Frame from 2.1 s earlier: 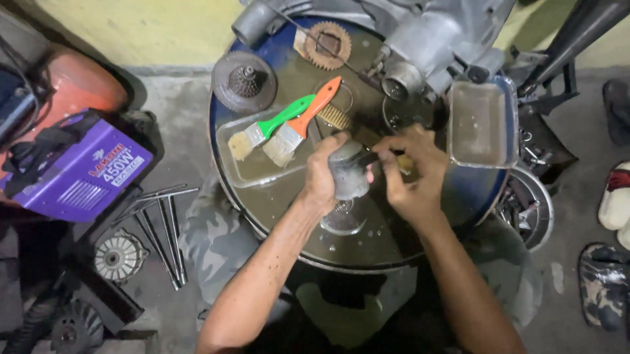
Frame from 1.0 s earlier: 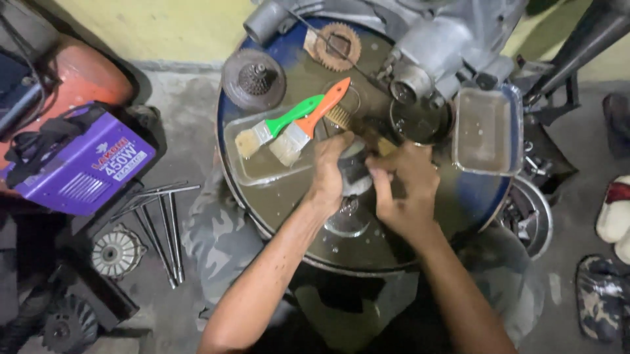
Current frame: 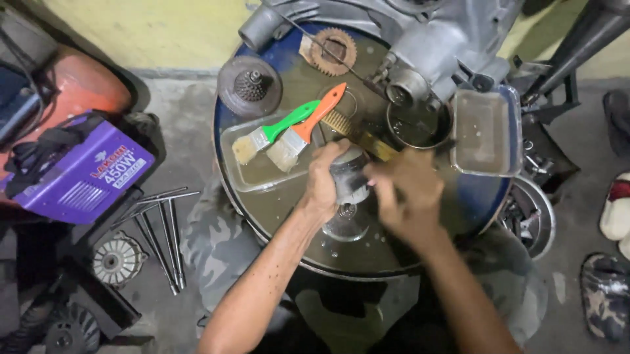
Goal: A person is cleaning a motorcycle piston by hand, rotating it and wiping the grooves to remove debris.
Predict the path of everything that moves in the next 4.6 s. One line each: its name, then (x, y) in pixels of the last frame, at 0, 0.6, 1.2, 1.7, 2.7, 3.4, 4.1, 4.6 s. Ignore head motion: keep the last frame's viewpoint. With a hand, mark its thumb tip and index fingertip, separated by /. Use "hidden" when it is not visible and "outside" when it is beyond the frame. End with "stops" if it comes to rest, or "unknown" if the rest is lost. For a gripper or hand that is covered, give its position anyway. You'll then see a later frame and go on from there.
gray metal piston: (349, 176) (347, 176) (346, 181) (345, 176) (339, 162) (332, 150) (341, 170) (320, 155)
small black scrub brush: (374, 176) (399, 165) (403, 171) (399, 167) (385, 156) (383, 162) (392, 151) (375, 159)
left hand: (340, 140)/(342, 143) (350, 137)/(361, 149) (346, 140)/(356, 154) (344, 138)/(352, 149) (343, 118)/(355, 142) (328, 107)/(343, 128) (311, 115)/(373, 156) (307, 110)/(340, 132)
right hand: (377, 170)/(365, 176) (374, 171)/(370, 182) (376, 177)/(371, 179) (372, 174)/(366, 182) (383, 159)/(382, 149) (373, 166)/(371, 158) (370, 169)/(371, 164) (379, 177)/(382, 172)

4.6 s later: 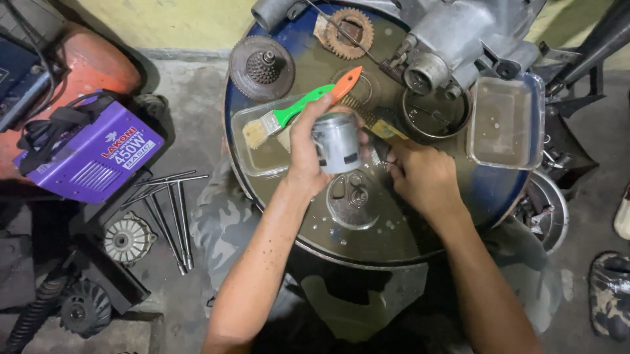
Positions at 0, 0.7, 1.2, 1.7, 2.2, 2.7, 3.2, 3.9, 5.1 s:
gray metal piston: (338, 143) (341, 145) (359, 140) (361, 136) (365, 144) (368, 145) (374, 159) (372, 151) (384, 154)
small black scrub brush: (392, 149) (393, 151) (397, 149) (406, 147) (413, 140) (416, 143) (418, 143) (423, 139) (445, 146)
left hand: (327, 95)/(360, 119) (336, 101)/(371, 116) (386, 167)/(368, 103) (388, 158)/(381, 112) (347, 103)/(373, 123) (357, 107)/(382, 121) (383, 123)/(374, 120) (368, 121)/(377, 121) (383, 117)/(403, 127)
right hand: (395, 169)/(398, 164) (399, 169)/(399, 164) (402, 168)/(400, 161) (385, 175)/(382, 171) (411, 147)/(393, 128) (425, 141)/(404, 129) (393, 144)/(401, 159) (418, 118)/(422, 152) (432, 121)/(450, 144)

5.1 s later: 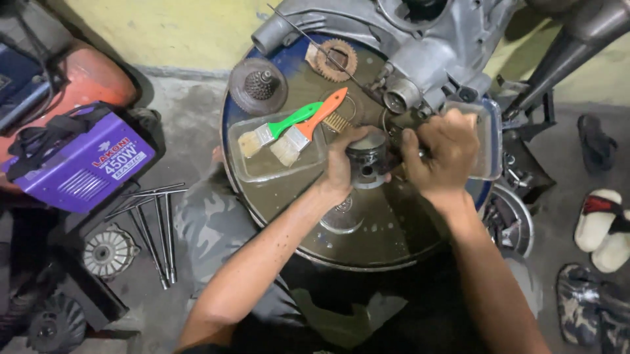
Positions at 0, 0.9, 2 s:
gray metal piston: (367, 160) (364, 170) (351, 167)
small black scrub brush: (418, 153) (405, 156) (401, 153)
left hand: (366, 128)/(383, 137) (354, 140)/(377, 146) (345, 141)/(353, 150)
right hand: (407, 132)/(423, 152) (389, 150)/(396, 177) (396, 143)/(404, 170)

